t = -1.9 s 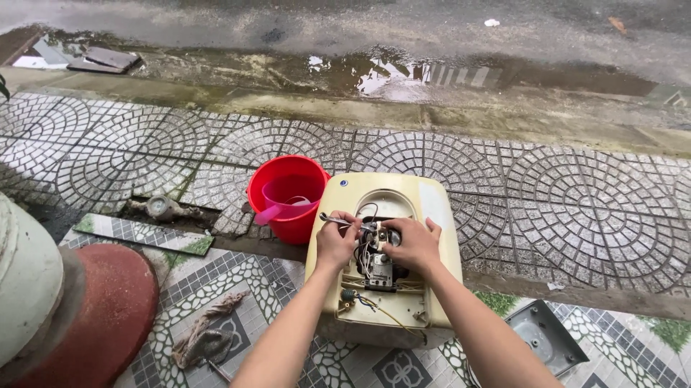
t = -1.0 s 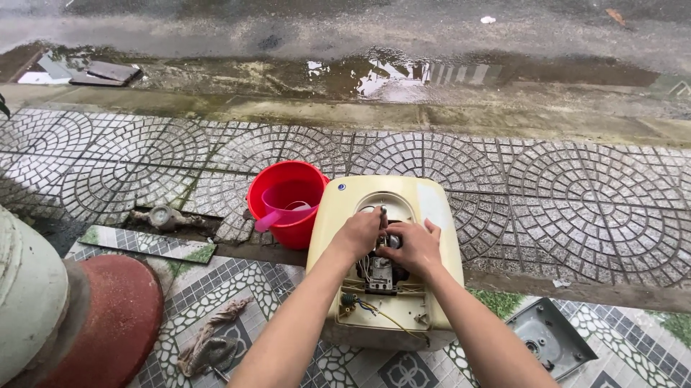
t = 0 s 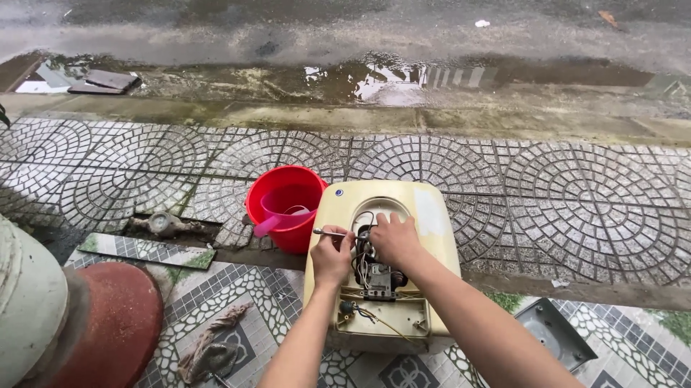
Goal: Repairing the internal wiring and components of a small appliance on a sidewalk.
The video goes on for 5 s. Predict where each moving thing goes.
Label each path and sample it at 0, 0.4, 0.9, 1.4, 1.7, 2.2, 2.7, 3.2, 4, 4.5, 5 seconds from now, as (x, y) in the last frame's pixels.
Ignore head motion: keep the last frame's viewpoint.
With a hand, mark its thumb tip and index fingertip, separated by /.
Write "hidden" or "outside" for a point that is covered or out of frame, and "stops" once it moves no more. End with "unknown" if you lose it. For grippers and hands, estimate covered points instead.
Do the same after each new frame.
silver ring wrench: (339, 235) (339, 235) (339, 235) (341, 237) (348, 234) (370, 227) (380, 228) (339, 242) (341, 245) stops
left hand: (351, 233)/(345, 236) (351, 233)/(344, 236) (353, 234)/(347, 237) (352, 234)/(345, 237) (361, 234)/(357, 232) (377, 234)/(375, 232) (383, 235)/(378, 227) (352, 241)/(348, 244) stops
right hand: (379, 244)/(379, 238) (381, 243)/(383, 238) (381, 242)/(385, 237) (385, 261)/(381, 237) (383, 260)/(378, 237) (379, 253)/(380, 238) (380, 255)/(383, 238) (378, 251)/(380, 241) stops

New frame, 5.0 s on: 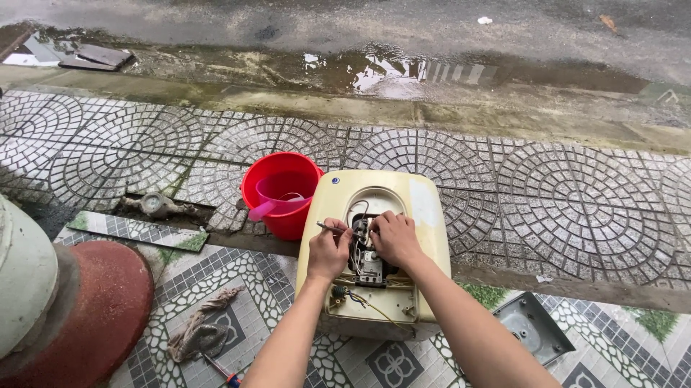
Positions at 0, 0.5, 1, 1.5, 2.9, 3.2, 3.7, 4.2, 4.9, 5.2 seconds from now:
silver ring wrench: (341, 231) (340, 231) (339, 232) (341, 227) (335, 219) (342, 220) (345, 219) (367, 221) (348, 221) (334, 229)
left hand: (349, 229)/(344, 231) (350, 230)/(343, 232) (351, 233)/(345, 234) (352, 230)/(350, 230) (349, 217)/(340, 219) (356, 224)/(349, 223) (357, 224)/(353, 222) (374, 226)/(371, 222) (363, 223)/(357, 222) (350, 230)/(345, 228)
right hand: (371, 236)/(375, 232) (371, 236)/(374, 231) (374, 239)/(373, 221) (379, 252)/(383, 226) (374, 239)/(372, 229) (374, 234)/(377, 229) (377, 242)/(381, 227) stops

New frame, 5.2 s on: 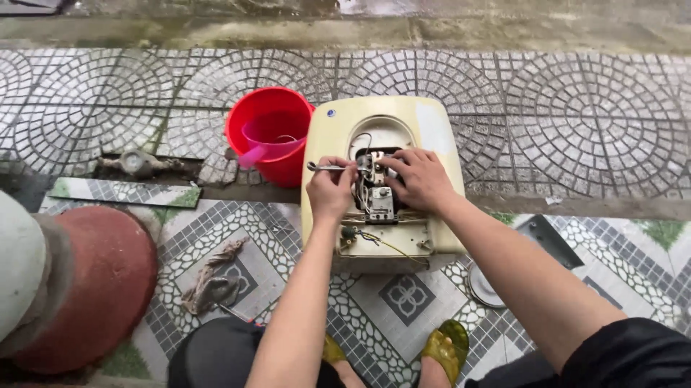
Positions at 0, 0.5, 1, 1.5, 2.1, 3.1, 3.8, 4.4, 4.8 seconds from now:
silver ring wrench: (336, 168) (331, 167) (289, 144) (321, 140) (359, 148) (374, 144) (376, 143) (343, 125) (350, 132)
left hand: (355, 168)/(348, 166) (350, 162)/(344, 165) (305, 142)/(300, 140) (336, 138)/(330, 136) (370, 157)/(374, 150) (378, 157)/(377, 151) (375, 157)/(375, 151) (355, 132)/(349, 126) (361, 144)/(358, 139)

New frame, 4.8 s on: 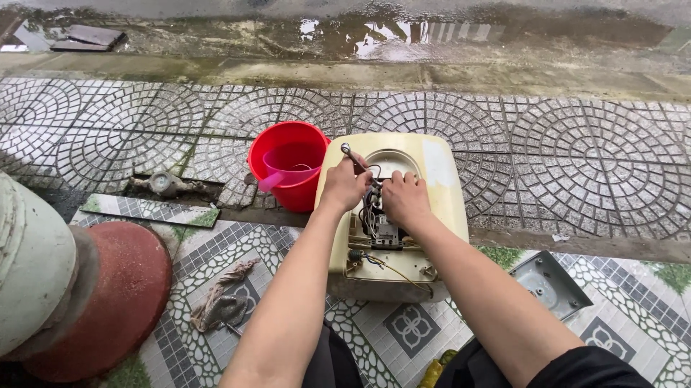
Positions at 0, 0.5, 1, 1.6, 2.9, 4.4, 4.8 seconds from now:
silver ring wrench: (358, 163) (364, 168) (366, 171) (365, 175) (376, 179) (361, 159) (356, 158)
left hand: (369, 174)/(366, 170) (374, 181)/(370, 177) (375, 185)/(375, 181) (374, 185)/(377, 182) (379, 188)/(383, 187) (371, 167)/(367, 162) (366, 166)/(363, 160)
right hand: (388, 196)/(390, 190) (387, 198)/(391, 193) (393, 189)/(396, 176) (389, 190)/(388, 182) (397, 203)/(390, 183) (385, 199)/(388, 193) (389, 198)/(390, 191)

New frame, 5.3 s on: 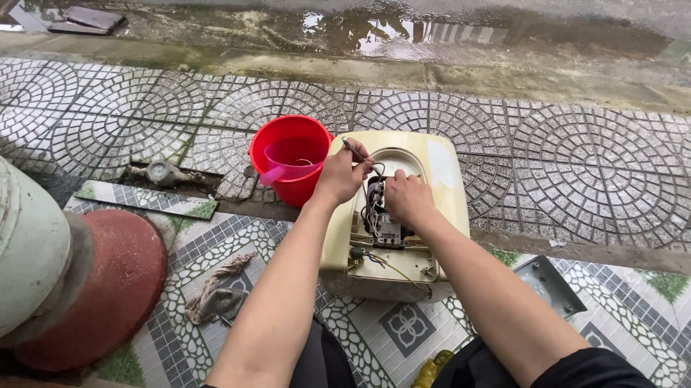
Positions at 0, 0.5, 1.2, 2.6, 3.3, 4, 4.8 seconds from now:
silver ring wrench: (358, 155) (370, 165) (385, 175) (353, 155) (359, 159) (377, 175) (381, 170)
left hand: (369, 163)/(366, 158) (380, 178)/(378, 172) (392, 184)/(390, 180) (365, 162)/(361, 158) (368, 170)/(366, 165) (384, 188)/(385, 185) (386, 177)/(382, 176)

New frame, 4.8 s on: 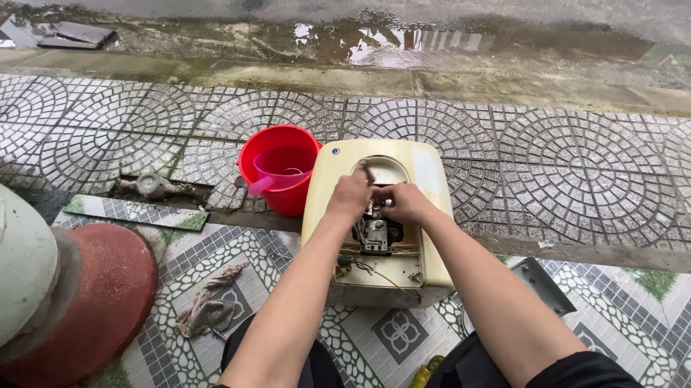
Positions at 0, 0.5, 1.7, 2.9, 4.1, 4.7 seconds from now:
silver ring wrench: (367, 178) (344, 163) (344, 164) (379, 183) (344, 159) (345, 164)
left hand: (372, 185)/(368, 184) (353, 169)/(348, 165) (354, 173)/(348, 169) (381, 191)/(382, 190) (355, 163)/(348, 160) (354, 170)/(348, 167)
right hand: (379, 212)/(375, 202) (375, 205)/(379, 197) (376, 197)/(380, 194) (388, 212)/(389, 204) (378, 201)/(378, 198) (379, 201)/(380, 199)

